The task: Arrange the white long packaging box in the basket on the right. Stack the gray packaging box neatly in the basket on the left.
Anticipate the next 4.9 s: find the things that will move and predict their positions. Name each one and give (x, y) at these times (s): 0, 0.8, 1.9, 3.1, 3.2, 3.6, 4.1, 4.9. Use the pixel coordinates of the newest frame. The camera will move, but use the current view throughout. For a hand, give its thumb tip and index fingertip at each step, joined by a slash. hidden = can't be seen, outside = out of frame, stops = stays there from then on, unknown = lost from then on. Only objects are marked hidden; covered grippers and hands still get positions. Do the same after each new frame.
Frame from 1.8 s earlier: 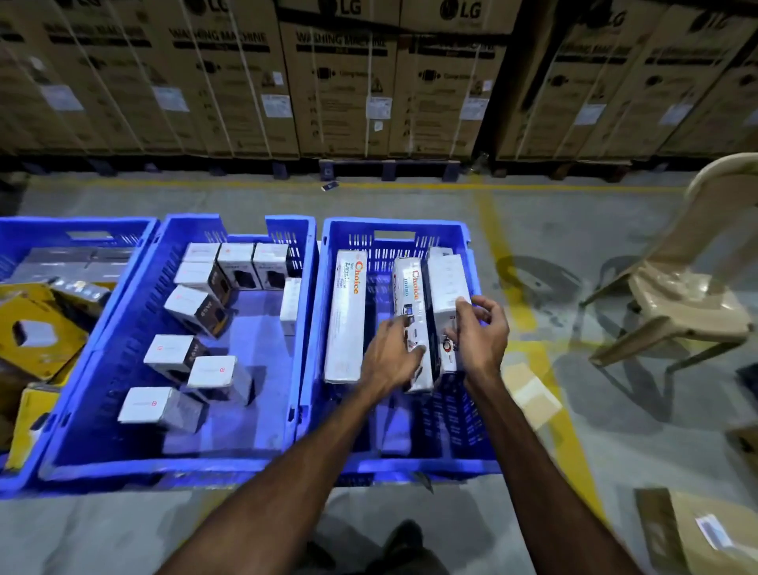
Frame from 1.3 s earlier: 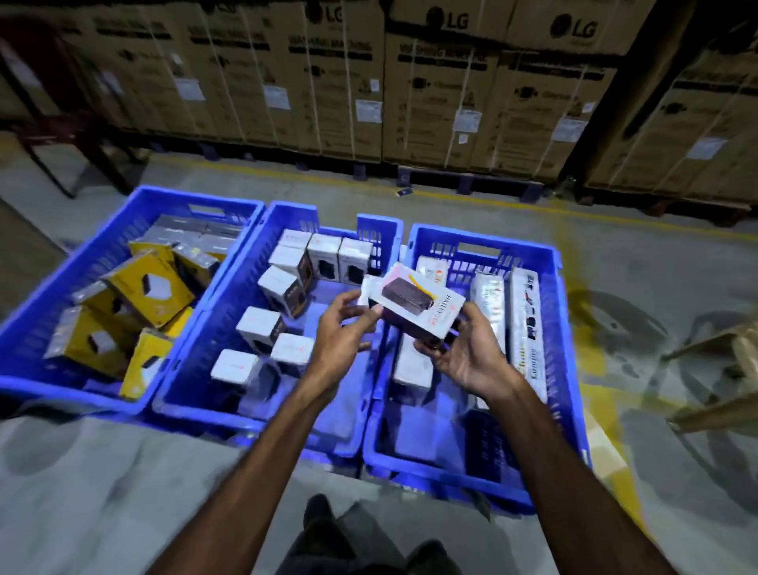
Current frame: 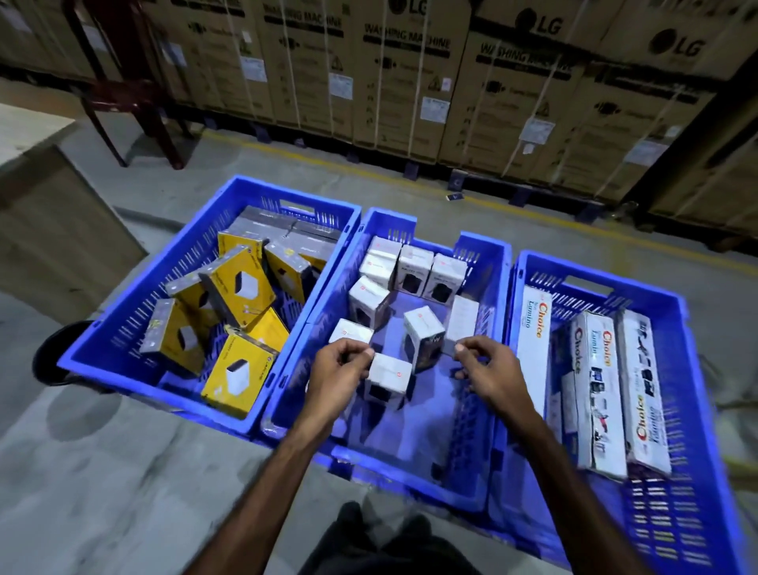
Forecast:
gray and yellow box: (290, 270) (290, 270) (271, 261) (258, 219) (258, 218) (268, 223) (286, 239) (294, 255)
left hand: (368, 351)/(371, 356) (290, 349)/(291, 349) (233, 258)/(234, 234) (241, 235)/(241, 215) (243, 232)/(244, 212) (262, 235)/(272, 214) (283, 244)/(291, 229) (302, 274)/(299, 252)
right hand: (459, 347)/(456, 354) (365, 331)/(359, 335) (283, 262)/(294, 249) (280, 237)/(297, 211) (281, 233)/(299, 212) (287, 234)/(304, 216) (318, 254)/(356, 236) (320, 252)/(358, 237)

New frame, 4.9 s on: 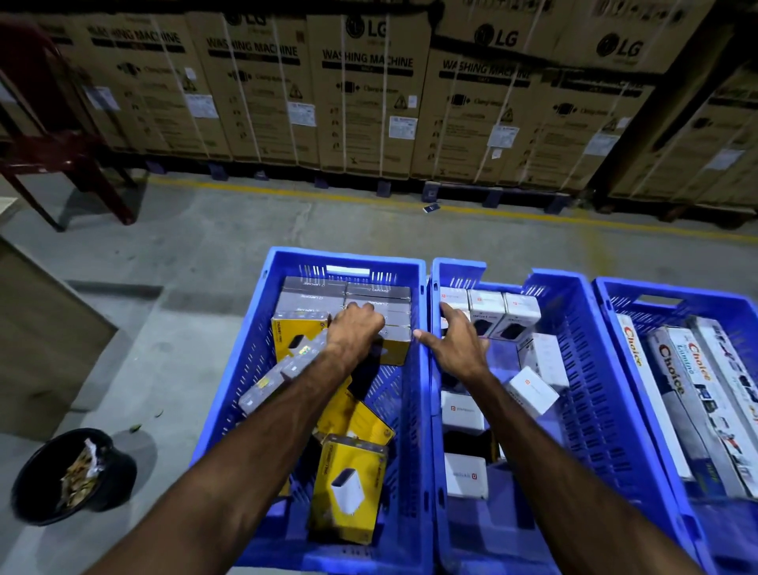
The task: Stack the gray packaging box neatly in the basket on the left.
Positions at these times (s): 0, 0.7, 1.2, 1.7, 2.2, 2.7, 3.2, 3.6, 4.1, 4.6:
gray and yellow box: (381, 334) (365, 340) stops
gray and yellow box: (300, 328) (308, 319) (308, 320) (283, 306) (287, 319) (297, 322) (302, 324) (304, 320) (305, 321) (292, 324)
left hand: (382, 349)/(368, 324) (306, 335)/(316, 320) (292, 336)/(289, 314) (266, 316)/(250, 295) (303, 315)/(287, 287) (287, 316)/(296, 295) (297, 324)/(294, 300) (281, 325)/(291, 308) (286, 317)/(299, 290) (314, 324)/(304, 301)
right hand: (414, 327)/(442, 299) (408, 327)/(437, 303) (418, 324)/(447, 301) (331, 316)/(338, 268) (325, 311)/(334, 282) (404, 338)/(410, 298) (412, 345)/(426, 300) stops

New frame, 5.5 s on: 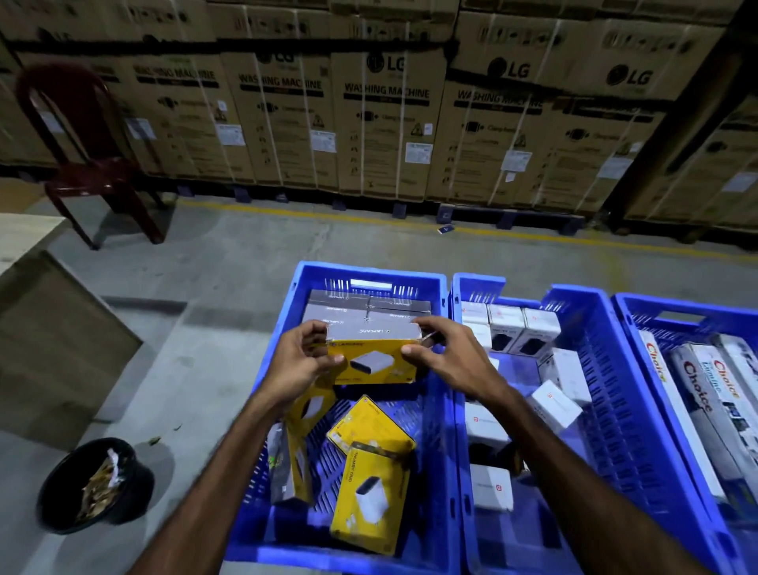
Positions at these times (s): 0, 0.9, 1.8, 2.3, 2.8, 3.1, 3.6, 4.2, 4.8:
gray and yellow box: (373, 353) (405, 339) (397, 344) (397, 359) (398, 362) stops
gray and yellow box: (310, 407) (310, 407) (310, 407) (310, 407) (310, 407) (315, 393) (331, 370) (333, 350) (336, 356)
left hand: (340, 365)/(330, 338) (386, 333)/(384, 315) (376, 340)/(378, 325) (369, 383)/(376, 355) (382, 370)/(381, 342) (319, 378)/(312, 346) (296, 391)/(300, 354) (289, 362)/(303, 336) (323, 364)/(308, 343)
right hand: (404, 347)/(411, 323) (440, 359)/(457, 328) (439, 359)/(459, 324) (442, 363)/(453, 332) (441, 361)/(453, 331) (438, 359)/(451, 338) (373, 360)/(376, 325) (362, 362)/(354, 325) (434, 362)/(449, 325)

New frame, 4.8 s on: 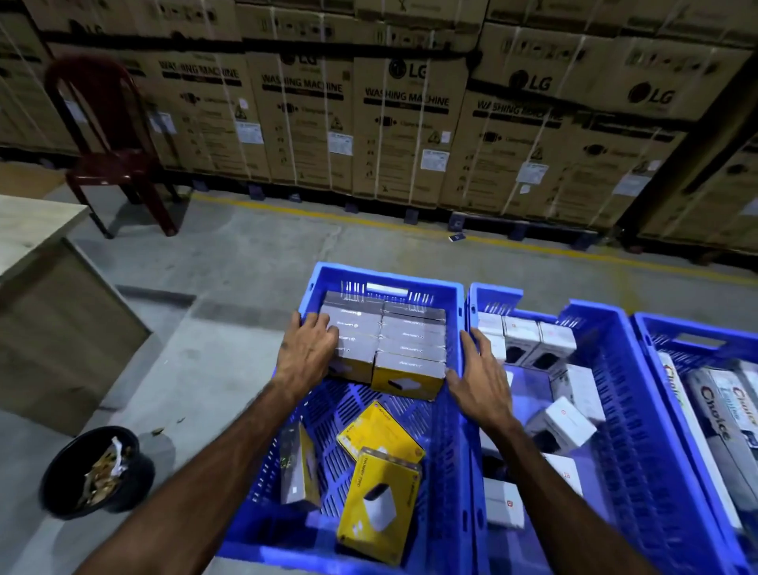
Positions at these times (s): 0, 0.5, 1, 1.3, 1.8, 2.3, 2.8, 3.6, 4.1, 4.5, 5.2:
gray and yellow box: (380, 435) (380, 435) (393, 434) (394, 433) (394, 419) (361, 371) (358, 374) (384, 375) (412, 377) (412, 390) (406, 389)
left hand: (336, 367)/(323, 344) (338, 376)/(333, 347) (398, 444)/(357, 401) (403, 454)/(361, 403) (386, 429)/(363, 410) (349, 393)/(331, 359) (364, 375)/(387, 373) (378, 373)/(368, 350) (399, 378)/(394, 359) (398, 397)/(388, 379) (391, 462)/(371, 424)
right hand: (449, 371)/(466, 335) (449, 372)/(464, 335) (450, 372)/(464, 335) (452, 373)/(466, 336) (451, 375)/(463, 339) (422, 384)/(400, 357) (393, 365)/(384, 341) (415, 384)/(419, 355) (453, 392)/(478, 354) stops

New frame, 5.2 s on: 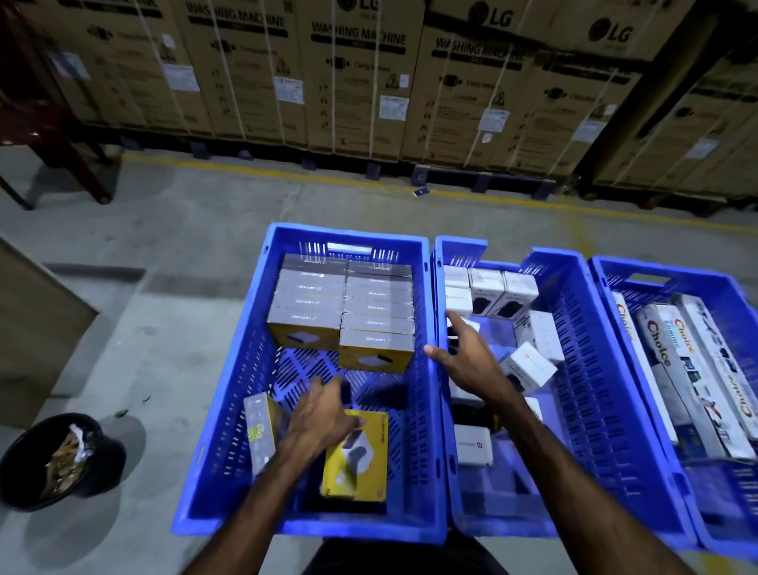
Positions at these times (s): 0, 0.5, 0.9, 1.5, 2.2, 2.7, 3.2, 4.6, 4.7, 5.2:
gray and yellow box: (356, 455) (354, 462) (353, 453) (328, 363) (312, 325) (316, 334) (317, 341) hidden hidden hidden
gray and yellow box: (263, 430) (263, 430) (263, 430) (263, 430) (263, 430) (263, 430) (263, 430) (324, 376) (324, 377) (330, 343)
left hand: (365, 420)/(342, 385) (362, 459)/(353, 411) (353, 438)/(351, 413) (291, 387)/(293, 351) (282, 340)/(286, 320) (311, 354)/(301, 305) (309, 351)/(303, 297) (304, 367)/(322, 365) (303, 363)/(322, 365) (281, 321)/(276, 330)
right hand: (421, 346)/(447, 312) (424, 346)/(449, 310) (418, 344)/(442, 312) (365, 371)/(365, 337) (380, 317)/(378, 291) (421, 327)/(442, 296) (422, 326)/(440, 295) (412, 370)/(365, 343) (382, 374)/(360, 337) (365, 359)/(370, 331)

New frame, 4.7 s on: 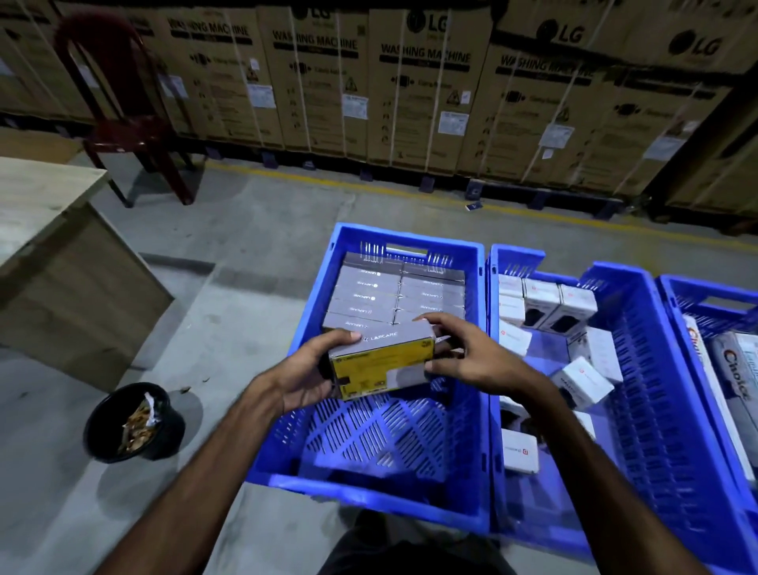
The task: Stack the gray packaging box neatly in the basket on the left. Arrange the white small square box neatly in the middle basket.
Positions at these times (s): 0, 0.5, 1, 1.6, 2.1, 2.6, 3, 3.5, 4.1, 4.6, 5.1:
small white square box: (514, 340) (514, 340) (514, 340) (514, 340) (514, 340) (514, 340) (514, 340) (514, 340) (534, 345) (557, 321) (550, 319)
gray and yellow box: (381, 359) (388, 331) (378, 310) (361, 340) (360, 342) (361, 348) (353, 347) stops
left hand: (365, 344)/(380, 350) (347, 306)/(339, 316) (374, 326)/(361, 303) (369, 347)/(361, 321) (369, 351)/(356, 320) (359, 361)/(357, 328) (495, 347)/(479, 336) (496, 309)/(512, 302) (493, 305)/(507, 299) stops
right hand: (434, 364)/(416, 328) (420, 349)/(426, 322) (416, 361)/(420, 343) (475, 367)/(485, 338) (473, 368)/(499, 339) (474, 365)/(499, 340) (529, 380)/(541, 358) (564, 348)/(565, 328) (540, 357)/(538, 329) (566, 338)/(562, 308) (563, 337)/(567, 309)

